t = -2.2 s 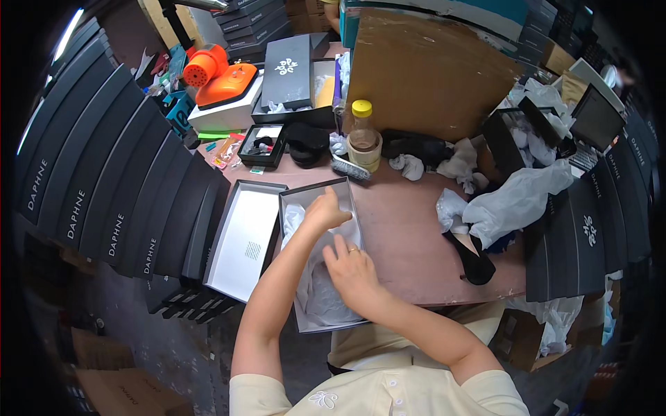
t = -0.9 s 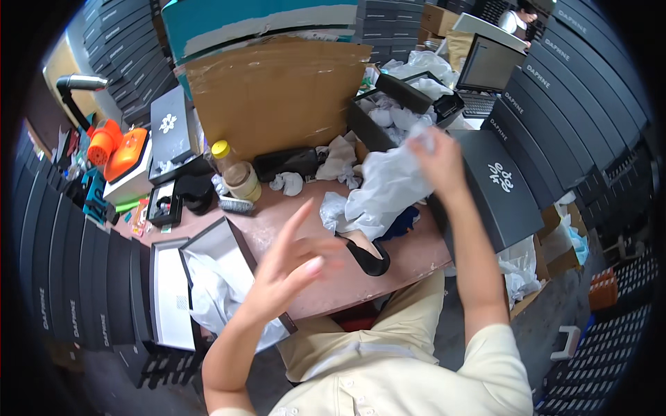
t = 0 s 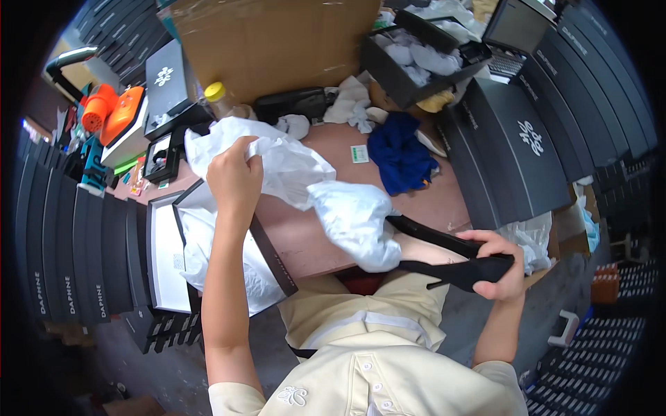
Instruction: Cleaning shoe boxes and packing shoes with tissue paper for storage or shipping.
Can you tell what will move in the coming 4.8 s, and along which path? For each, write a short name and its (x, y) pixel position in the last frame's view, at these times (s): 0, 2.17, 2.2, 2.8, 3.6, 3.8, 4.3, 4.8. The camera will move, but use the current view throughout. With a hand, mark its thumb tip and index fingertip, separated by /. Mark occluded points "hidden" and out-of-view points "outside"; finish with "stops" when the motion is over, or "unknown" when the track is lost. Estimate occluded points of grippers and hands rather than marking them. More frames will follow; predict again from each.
black high-heeled shoe: (442, 258) (335, 247) (333, 246) (396, 243) hidden hidden hidden hidden
thin white shoe wrapping bag: (302, 187) (267, 246) (265, 246) (396, 261) (245, 247) (236, 251) (221, 237) (227, 249)
left hand: (248, 162)/(255, 140) (266, 141)/(301, 225) (231, 148)/(282, 225) (380, 249)/(398, 237) (220, 253)/(200, 237) (215, 287)/(194, 274) (220, 286)/(219, 273) (189, 280)/(184, 277)
right hand: (473, 290)/(476, 259) (335, 259)/(314, 187) (334, 262)/(314, 194) (402, 275)/(378, 226) (208, 226)/(199, 198) (229, 236)/(212, 215) (230, 251)/(215, 226) (238, 261)/(227, 237)

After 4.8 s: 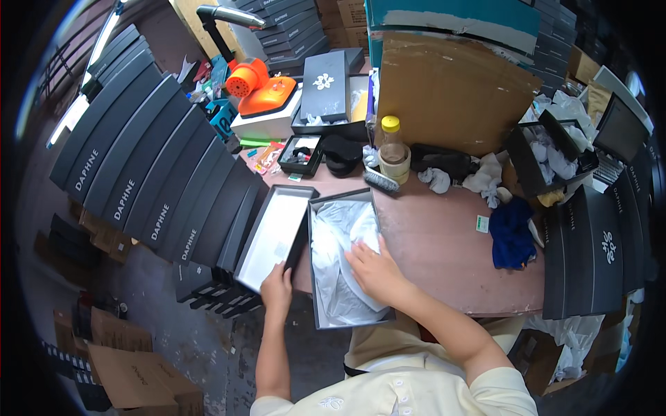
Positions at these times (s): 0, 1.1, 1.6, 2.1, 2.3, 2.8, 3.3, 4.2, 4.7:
dark gray shoe box base: (350, 260) (345, 263) (367, 269) (612, 249) stops
dark gray shoe box lid: (274, 237) (343, 253) (373, 264) (633, 242) stops
dark gray shoe box base: hidden hidden hidden hidden hidden (92, 139) (90, 151) (401, 281) (397, 272)
dark gray shoe box lid: hidden hidden hidden hidden hidden (78, 123) (76, 132) (401, 276) (382, 246)
left hand: (287, 270)/(283, 265) (310, 264)/(307, 255) (330, 273)/(343, 259) (605, 238)/(584, 217) (556, 254)/(555, 218) (89, 191)/(62, 210) (89, 167)/(86, 196) (356, 293)/(360, 292) (330, 286)/(345, 257)
right hand: (353, 274)/(352, 250) (362, 251)/(381, 229) (393, 252)/(402, 231) (602, 360)/(616, 350) (585, 338)/(601, 331) (406, 298)/(413, 278) (406, 295)/(410, 275) (443, 294)/(435, 299) (434, 308)/(432, 287)

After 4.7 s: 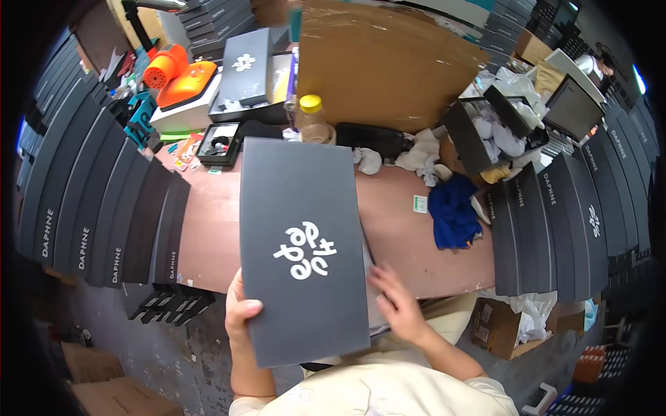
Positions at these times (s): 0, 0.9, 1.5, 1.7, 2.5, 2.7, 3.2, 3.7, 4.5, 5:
dark gray shoe box lid: (304, 250) (349, 284) (328, 238) (317, 277) (214, 248) (216, 257) stops
blue cleaning cloth: (455, 212) (392, 220) (296, 273) (336, 163) (462, 222) stops
white ribbed foam sheet: hidden hidden hidden hidden (313, 264) (385, 236) (387, 237) (368, 203) stops
white fabric dust bag: hidden hidden hidden hidden hidden (341, 254) (347, 256) (318, 200) (330, 257) (347, 263)
cream pump with bow: hidden hidden hidden hidden hidden hidden hidden (319, 205) (311, 266) (309, 271)
left hand: (255, 301)/(268, 263) (299, 340)/(308, 289) (298, 316)/(282, 265) (285, 349)/(282, 280) (256, 253)/(238, 235) (342, 279)/(339, 251) (342, 284)/(332, 273) (291, 280)/(276, 240) (253, 253)/(265, 232) (243, 237)/(257, 224)
right hand: (376, 301)/(370, 280) (386, 226)/(407, 209) (279, 302)/(259, 277) (346, 171)/(354, 138) (349, 307)/(343, 298) (439, 266)/(455, 245) (324, 230)/(324, 209) (352, 171)/(376, 138) (455, 248)/(448, 241) (417, 342)/(432, 335)

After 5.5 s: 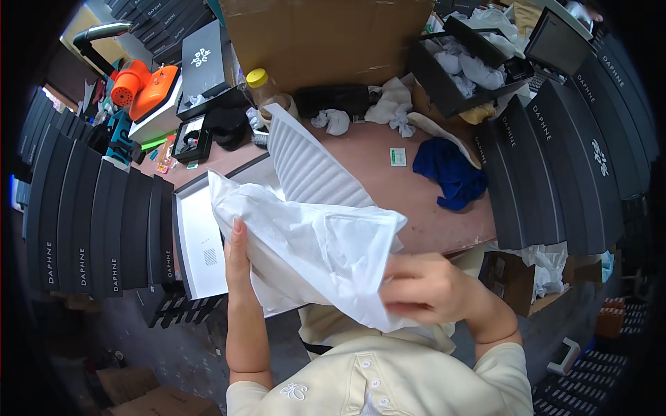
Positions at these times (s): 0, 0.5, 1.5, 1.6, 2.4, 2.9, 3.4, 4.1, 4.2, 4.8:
white ribbed foam sheet: (310, 172) (310, 172) (310, 172) (310, 172) (291, 220) (291, 227) (208, 239) (192, 226) stops
white fabric dust bag: (312, 250) (317, 245) (261, 249) (209, 219) (155, 207) stops
white fabric dust bag: hidden hidden hidden hidden hidden (252, 221) (331, 157) (266, 198) (278, 198) (289, 216)
cream pump with bow: (297, 255) (294, 255) (417, 295) (381, 310) (361, 183) stops
cream pump with bow: hidden hidden hidden hidden hidden hidden (340, 147) (261, 205) (273, 203) (277, 221)
left hand: (233, 220)/(251, 205) (216, 225)/(238, 207) (126, 202)/(133, 186) (114, 205)/(119, 191) (301, 268)/(297, 262) (331, 361)/(322, 350) (244, 266)/(240, 230) (185, 206)/(212, 163) (190, 217)/(215, 170) (190, 212)/(218, 181)
right hand: (384, 306)/(378, 300) (397, 273)/(396, 252) (495, 317)/(488, 300) (516, 320)/(510, 307) (320, 381)/(312, 365) (270, 273)/(272, 260) (365, 188)/(332, 131) (381, 214)/(374, 169) (393, 210)/(375, 193) (348, 267)/(344, 240)

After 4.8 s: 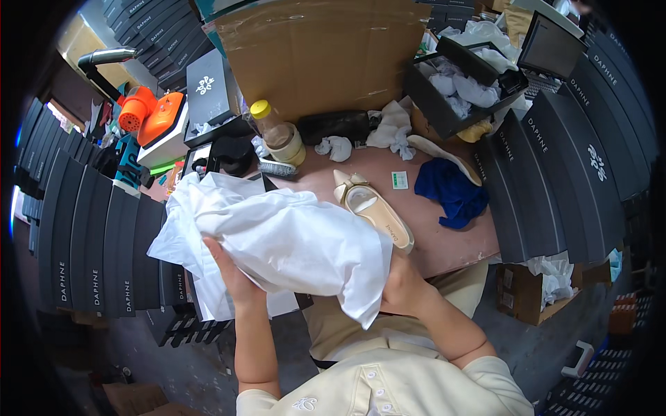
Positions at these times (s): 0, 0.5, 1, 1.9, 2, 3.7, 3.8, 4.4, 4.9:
white fabric dust bag: (297, 244) (303, 265) (280, 255) (293, 262) (295, 260) (273, 268) (276, 267) (237, 235) (239, 239)
cream pump with bow: (286, 248) (298, 267) (282, 259) (288, 262) (290, 263) (328, 268) (324, 269) (353, 294) (324, 241)
white shoe shaper insert: hidden hidden hidden hidden hidden hidden hidden (333, 272) (320, 179)
left hand: (203, 241)/(229, 210) (227, 228)/(255, 214) (230, 225)/(261, 211) (222, 228)/(251, 214) (221, 229)/(250, 215) (186, 188)/(194, 187) (186, 185)/(192, 183) (151, 194)/(159, 217) (263, 268)/(260, 251)
right hand: (354, 290)/(349, 265) (344, 307)/(331, 278) (314, 263)/(297, 230) (368, 315)/(359, 307) (374, 309)/(366, 304) (409, 334)/(423, 311) (404, 334)/(418, 313) (419, 349)/(435, 333) (333, 297)/(343, 282)

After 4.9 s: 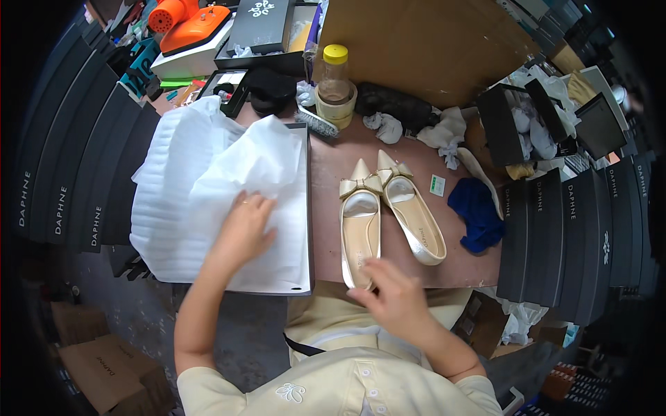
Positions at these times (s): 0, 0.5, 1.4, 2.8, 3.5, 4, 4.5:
crumpled tissue stuffing: hidden hidden (370, 198) (374, 139) stops
left hand: (269, 227)/(273, 208) (395, 279)/(389, 266) (390, 286)/(385, 270) (394, 280)/(389, 276) (395, 288)/(394, 287) (403, 279)/(403, 269) (406, 280)/(407, 271)
right hand: (354, 287)/(368, 274) (363, 206)/(368, 199) (376, 219)/(376, 215) (343, 238)/(359, 212) (329, 233)/(355, 216) (377, 225)/(372, 215) (375, 215)/(382, 205)

